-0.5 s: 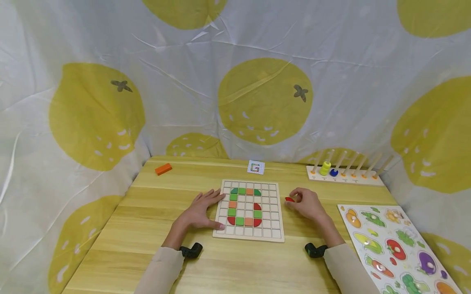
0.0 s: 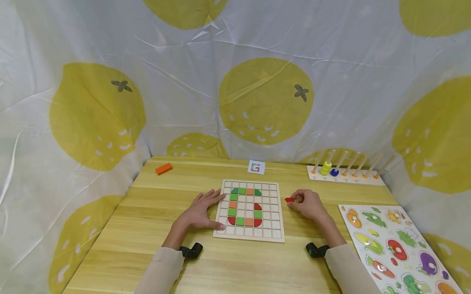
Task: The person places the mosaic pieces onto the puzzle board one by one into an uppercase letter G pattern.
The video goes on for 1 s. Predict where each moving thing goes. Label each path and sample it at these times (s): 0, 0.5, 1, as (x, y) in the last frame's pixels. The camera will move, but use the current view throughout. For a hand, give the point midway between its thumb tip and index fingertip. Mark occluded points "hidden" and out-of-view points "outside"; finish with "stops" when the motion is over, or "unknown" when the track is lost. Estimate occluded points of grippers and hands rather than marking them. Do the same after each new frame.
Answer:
red quarter-circle mosaic piece: (289, 199) (285, 200) (268, 199)
right hand: (286, 202) (282, 201) (264, 202)

